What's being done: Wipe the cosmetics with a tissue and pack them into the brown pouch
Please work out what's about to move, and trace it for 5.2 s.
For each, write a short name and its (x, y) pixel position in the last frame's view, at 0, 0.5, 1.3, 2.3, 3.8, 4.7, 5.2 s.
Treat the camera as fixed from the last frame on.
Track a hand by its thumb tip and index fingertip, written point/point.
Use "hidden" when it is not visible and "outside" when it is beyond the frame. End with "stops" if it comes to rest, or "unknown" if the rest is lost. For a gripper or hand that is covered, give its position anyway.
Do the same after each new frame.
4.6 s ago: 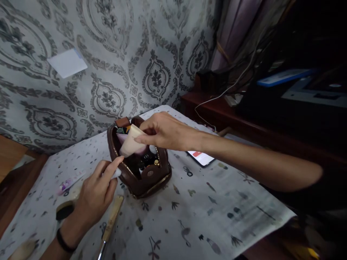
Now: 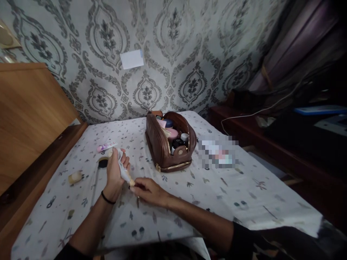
slim beige tube with metallic cap: (128, 178) (129, 167) (127, 177) (121, 174) (132, 159) (145, 163) (145, 162)
white tissue: (123, 166) (129, 171) (119, 169) (106, 165) (139, 173) (119, 178) (122, 181)
left hand: (116, 145)/(123, 152) (121, 152)/(128, 158) (109, 147)/(119, 155) (87, 149)/(99, 156) (134, 157)/(138, 163) (135, 169)/(137, 169) (128, 158)/(130, 167)
right hand: (127, 189)/(136, 193) (132, 179)/(137, 180) (129, 186)/(133, 191) (131, 184)/(130, 187) (136, 174)/(138, 176) (152, 157)/(149, 158) (155, 157)/(151, 158)

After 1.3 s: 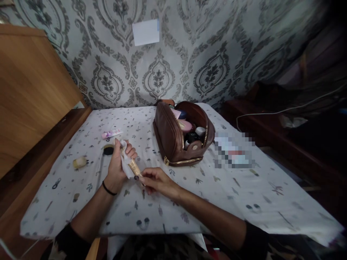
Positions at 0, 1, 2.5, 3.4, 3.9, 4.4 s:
slim beige tube with metallic cap: (134, 169) (128, 165) (140, 150) (155, 155) (155, 154) (156, 158)
white tissue: (126, 160) (112, 154) (147, 165) (126, 169) (130, 172) (136, 175)
left hand: (116, 135)/(126, 144) (92, 135)/(105, 144) (143, 148)/(146, 154) (144, 162)/(145, 160) (137, 149)/(137, 158) (143, 152)/(136, 154)
right hand: (137, 178)/(140, 183) (139, 177)/(137, 178) (145, 167)/(145, 168) (165, 151)/(160, 151) (170, 151)/(163, 151) (165, 171)/(162, 160)

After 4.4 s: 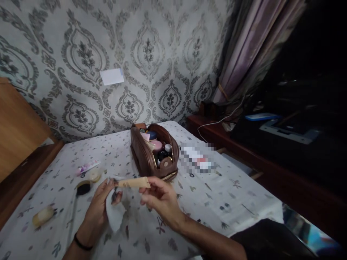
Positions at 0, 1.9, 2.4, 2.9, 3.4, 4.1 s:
slim beige tube with metallic cap: (132, 183) (158, 137) stops
pink and white tube: (87, 168) (87, 168) (87, 168) (87, 168) (88, 167) (123, 180)
white tissue: (114, 209) (124, 203) (120, 196) (87, 189) (100, 189) (116, 189)
left hand: (118, 180)/(113, 185) (129, 188)/(130, 193) (122, 181)/(124, 188) (91, 169)/(87, 179) (86, 169)/(85, 167) (124, 189)/(121, 181)
right hand: (138, 196)/(137, 184) (156, 133)/(155, 130) (151, 131)/(153, 132) (111, 191)/(125, 198) (112, 199)/(122, 208) (124, 178)/(116, 183)

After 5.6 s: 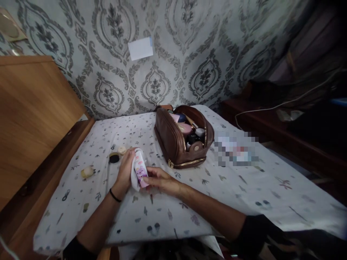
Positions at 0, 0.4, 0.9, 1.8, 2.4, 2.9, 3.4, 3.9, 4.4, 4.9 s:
pink and white tube: (141, 169) (141, 168) (141, 161) (146, 159) (136, 174) (145, 163) (153, 153) (149, 151) (146, 159) (144, 160)
white tissue: hidden (134, 173) (142, 174) (143, 175) (131, 168) (144, 171) (148, 160) (146, 160) (134, 155) (129, 154)
right hand: (143, 180)/(138, 179) (146, 172)/(139, 177) (143, 176)/(143, 167) (148, 172)/(147, 159) (141, 187)/(136, 169) (150, 172)/(144, 156) (152, 162)/(151, 149) (154, 165)/(151, 149) (149, 172)/(147, 156) (146, 173)/(146, 158)

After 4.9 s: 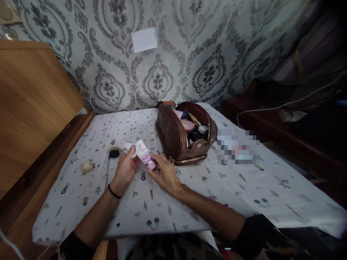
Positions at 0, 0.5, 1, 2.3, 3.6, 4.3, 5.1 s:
pink and white tube: (145, 156) (150, 152) (147, 147) (150, 148) (148, 156) (151, 152) (160, 152)
white tissue: (130, 149) (144, 155) (140, 153) (145, 156) (138, 150) (145, 157) (146, 164)
left hand: (136, 145)/(137, 146) (154, 160)/(155, 155) (151, 156)/(152, 152) (152, 159)/(152, 160) (150, 154)/(147, 154) (154, 163)/(151, 153) (150, 169)/(152, 159)
right hand: (147, 169)/(147, 154) (148, 167)/(151, 150) (152, 164)/(149, 148) (154, 154)/(151, 153) (150, 161)/(146, 166) (153, 156)/(149, 156) (152, 155)/(148, 155)

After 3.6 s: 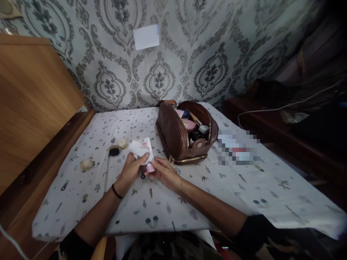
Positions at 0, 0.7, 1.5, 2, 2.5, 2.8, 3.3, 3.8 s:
pink and white tube: (148, 155) (151, 150) (159, 151) (185, 131) (194, 115) (195, 114) hidden hidden
white tissue: (138, 149) (145, 156) (146, 162) (142, 155) (144, 159) (146, 158) (149, 162) (149, 163)
left hand: (149, 152)/(147, 153) (154, 161)/(151, 151) (149, 167)/(152, 157) (149, 155)/(143, 149) (152, 161)/(149, 154) (153, 162)/(151, 156) (154, 166)/(154, 160) (152, 168)/(154, 162)
right hand: (150, 159)/(146, 165) (153, 155)/(148, 155) (152, 154)/(148, 154) (183, 134)/(177, 138) (193, 118)/(196, 106) (194, 115)/(194, 104) (191, 114)/(191, 109) (197, 113)/(194, 113)

